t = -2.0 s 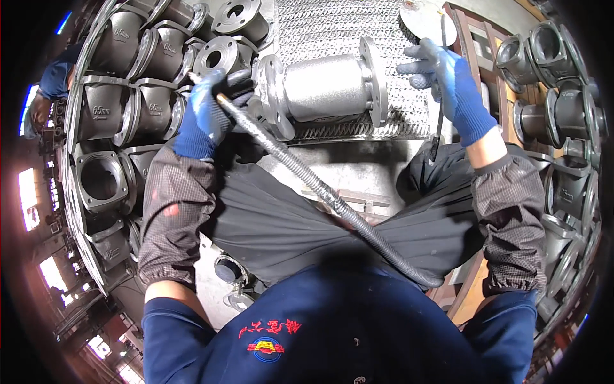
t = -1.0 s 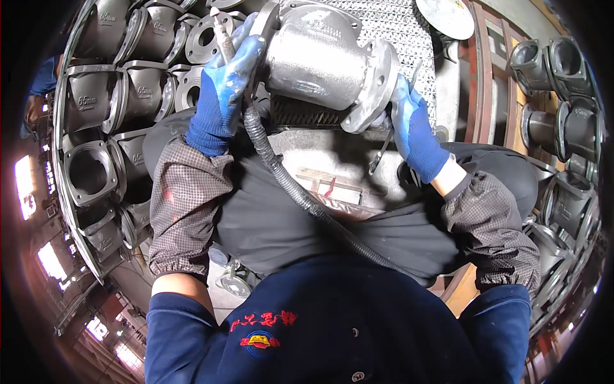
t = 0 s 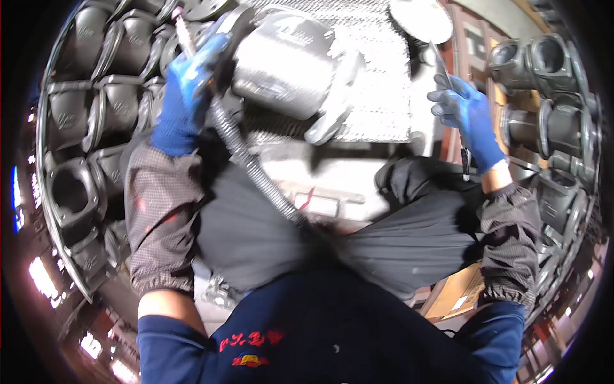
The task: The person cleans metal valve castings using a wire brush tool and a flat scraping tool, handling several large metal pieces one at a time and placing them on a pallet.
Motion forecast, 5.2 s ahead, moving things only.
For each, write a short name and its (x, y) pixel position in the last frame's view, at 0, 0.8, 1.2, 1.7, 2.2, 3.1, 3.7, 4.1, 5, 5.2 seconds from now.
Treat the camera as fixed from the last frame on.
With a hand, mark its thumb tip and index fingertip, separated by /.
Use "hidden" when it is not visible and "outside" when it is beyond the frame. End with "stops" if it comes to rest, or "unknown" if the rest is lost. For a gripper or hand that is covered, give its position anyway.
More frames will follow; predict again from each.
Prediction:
flanged metal valve casting: (286, 69) (291, 64) (284, 63) (283, 74) (275, 76) (272, 78) (276, 75) (278, 74) (270, 77) (278, 77)
pencil grinder with ribbed hose: (224, 125) (221, 118) (221, 121) (233, 121) (230, 117) (229, 118) (231, 116) (233, 121) (341, 180) (339, 183)
flat metal scraper: (454, 110) (453, 60) (445, 52) (400, 58) (388, 53) (379, 37) (393, 38) (432, 17) (370, 132) (367, 138)
left hand: (219, 62)/(226, 36) (215, 67)/(220, 39) (214, 59)/(220, 40) (216, 63)/(225, 33) (249, 68)/(256, 3) (279, 76)/(285, 11) (247, 58)/(246, 6) (232, 66)/(231, 26) (225, 77)/(224, 48) (234, 78)/(234, 60)
right hand: (450, 91)/(441, 78) (460, 68)/(453, 56) (454, 62)/(444, 50) (411, 46)/(382, 57) (387, 51)/(360, 61) (373, 37)/(356, 51) (391, 29)/(372, 46) (408, 43)/(389, 36) (330, 133)/(319, 118) (344, 138)/(327, 132)

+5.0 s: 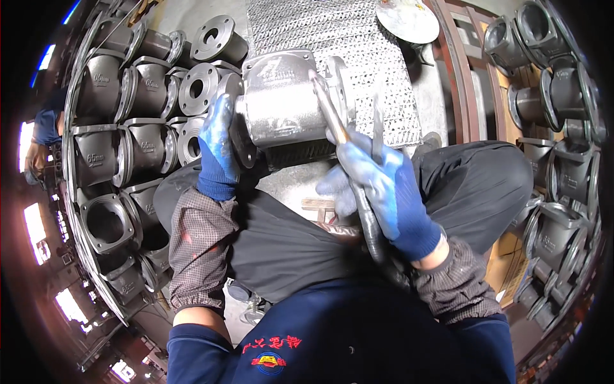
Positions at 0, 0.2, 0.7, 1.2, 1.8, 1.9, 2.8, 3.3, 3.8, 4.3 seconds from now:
flanged metal valve casting: (282, 104) (290, 103) (292, 97) (303, 88) (295, 123) (302, 127) (309, 105) (305, 91) (298, 91) (304, 90)
pencil grinder with ribbed hose: (359, 187) (359, 192) (423, 166) (383, 156) (386, 158) (397, 160) (407, 135) (440, 122) (473, 117) (475, 119)
flat metal scraper: (378, 139) (378, 146) (449, 111) (376, 123) (378, 108) (388, 112) (390, 94) (421, 39) (447, 66) (451, 70)
left hand: (242, 109)/(236, 83) (249, 109)/(247, 92) (238, 71)/(248, 58) (242, 87)/(243, 70) (231, 109)/(240, 96) (234, 108)/(245, 96) (228, 74)/(244, 60) (259, 59)/(256, 42) (241, 60)/(243, 46) (245, 58)/(245, 45)
right hand: (341, 146)/(331, 134) (357, 149)/(341, 146) (407, 124)/(395, 112) (375, 88)/(363, 91) (365, 81)/(352, 88) (371, 82)/(356, 91) (374, 47)/(356, 49) (403, 51)/(397, 43) (431, 77)/(415, 67) (435, 81)/(418, 67)

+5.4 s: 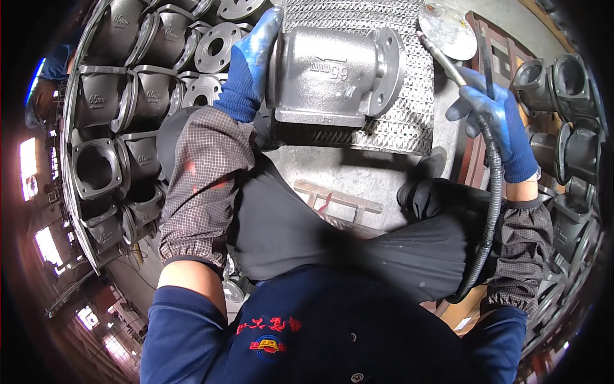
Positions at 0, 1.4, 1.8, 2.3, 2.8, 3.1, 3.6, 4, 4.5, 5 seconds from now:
flanged metal valve casting: (326, 75) (358, 71) (394, 80) (402, 126) (313, 131) (305, 114) (303, 127) (303, 134) (315, 135) (318, 130)
pencil grinder with ribbed hose: (491, 144) (501, 135) (479, 132) (464, 153) (399, 144) (403, 128) (437, 151) (432, 210) (450, 191) (416, 190)
flat metal scraper: (489, 82) (510, 75) (493, 56) (481, 74) (394, 32) (405, 21) (466, 67) (438, 214) (451, 188) (434, 107)
left hand: (276, 26)/(279, 26) (337, 28)/(331, 20) (415, 109)/(424, 53) (364, 92)/(365, 56) (248, 74)/(282, 70) (234, 76)/(252, 65) (271, 106)/(266, 61) (303, 95)/(311, 98) (332, 97)/(328, 106) (297, 87)/(321, 83)
right hand: (472, 88)/(458, 73) (497, 75)/(477, 50) (471, 54)/(461, 47) (449, 76)/(438, 59) (358, 50)/(353, 36) (369, 35)/(374, 40) (416, 59)/(415, 56) (434, 233)/(420, 188) (448, 209)/(440, 172) (402, 112)/(405, 97)

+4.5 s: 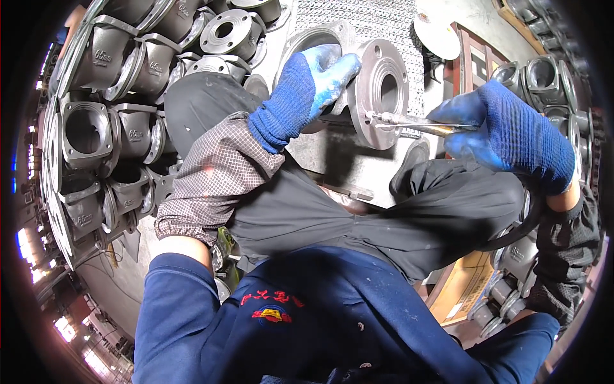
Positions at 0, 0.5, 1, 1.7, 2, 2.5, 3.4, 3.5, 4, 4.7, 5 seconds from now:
flanged metal valve casting: (347, 86) (350, 83) (370, 88) (373, 63) (369, 68) (346, 68) (321, 64) (323, 62) (345, 47) (339, 69) (333, 72)
pencil grinder with ribbed hose: (456, 128) (419, 146) (423, 147) (419, 125) (411, 133) (387, 157) (388, 131) (389, 132) (395, 134) (410, 132) (417, 131)
flat metal scraper: (456, 126) (431, 79) (445, 90) (439, 71) (436, 86) (401, 103) (389, 75) (390, 77) (390, 108) (407, 90) (406, 89)
left hand: (357, 62)/(347, 73) (332, 50)/(345, 53) (316, 67)/(324, 68) (327, 37)/(334, 30) (320, 55)/(325, 43) (311, 56)/(289, 41) (259, 36)/(269, 34) (260, 33)/(272, 33) (306, 38)/(309, 13) (272, 30)/(288, 25) (275, 27)/(291, 24)
right hand: (457, 139)/(445, 116) (407, 81)/(406, 73) (426, 82)/(425, 77) (427, 65)/(417, 65) (421, 78)/(413, 77) (392, 95)/(381, 91) (378, 59)/(370, 58) (380, 59)/(371, 58) (393, 72)/(381, 71) (400, 58)/(385, 60) (406, 54)/(389, 55)

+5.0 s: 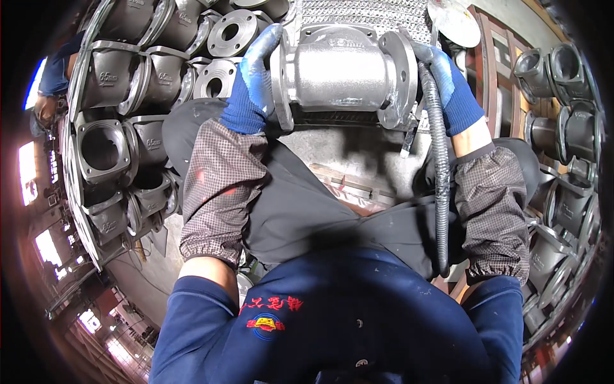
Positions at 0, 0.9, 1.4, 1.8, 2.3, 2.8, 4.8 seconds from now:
flanged metal valve casting: (342, 75) (340, 55) (344, 61) (347, 69) (349, 93) (348, 82) (385, 90)
pencil grinder with ribbed hose: (437, 132) (420, 102) (417, 112) (410, 125) (429, 135) (429, 126) (490, 164)
flat metal scraper: (425, 86) (420, 38) (423, 55) (426, 67) (435, 74) (422, 84) (501, 118)
left hand: (277, 32)/(295, 25) (276, 20)/(289, 21) (270, 44)/(288, 39) (274, 44)/(292, 42) (290, 47)/(301, 32) (277, 24)/(289, 18) (364, 69)/(339, 30)
right hand: (422, 48)/(405, 50) (402, 35)/(391, 38) (404, 48)/(399, 52) (410, 56)/(400, 57) (422, 57)/(406, 57) (411, 42)/(395, 38) (471, 149)/(473, 121)

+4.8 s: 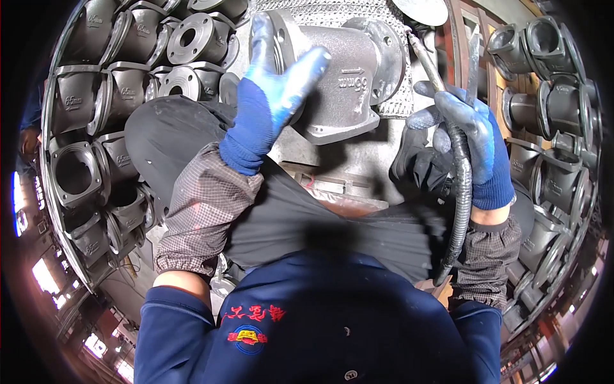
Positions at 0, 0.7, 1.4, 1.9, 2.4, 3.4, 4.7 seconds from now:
flanged metal valve casting: (334, 77) (315, 76) (312, 53) (327, 59) (332, 71) (333, 63) (337, 73)
pencil grinder with ribbed hose: (460, 149) (430, 178) (320, 153) (292, 148) (427, 162) (410, 140) hidden
flat metal scraper: (471, 91) (425, 115) (340, 62) (297, 69) (460, 77) (451, 42) (413, 173)
left hand: (307, 57)/(275, 19) (260, 44)/(259, 28) (245, 47)/(262, 28) (274, 56)/(279, 23) (337, 59)/(283, 10) (299, 71)/(264, 24) (307, 55)/(276, 14)
right hand: (439, 131)/(437, 98) (410, 144)/(391, 143) (300, 95)/(288, 96) (272, 89)/(268, 122) (427, 77)/(422, 85) (457, 49)/(452, 40) (441, 122)/(437, 87)

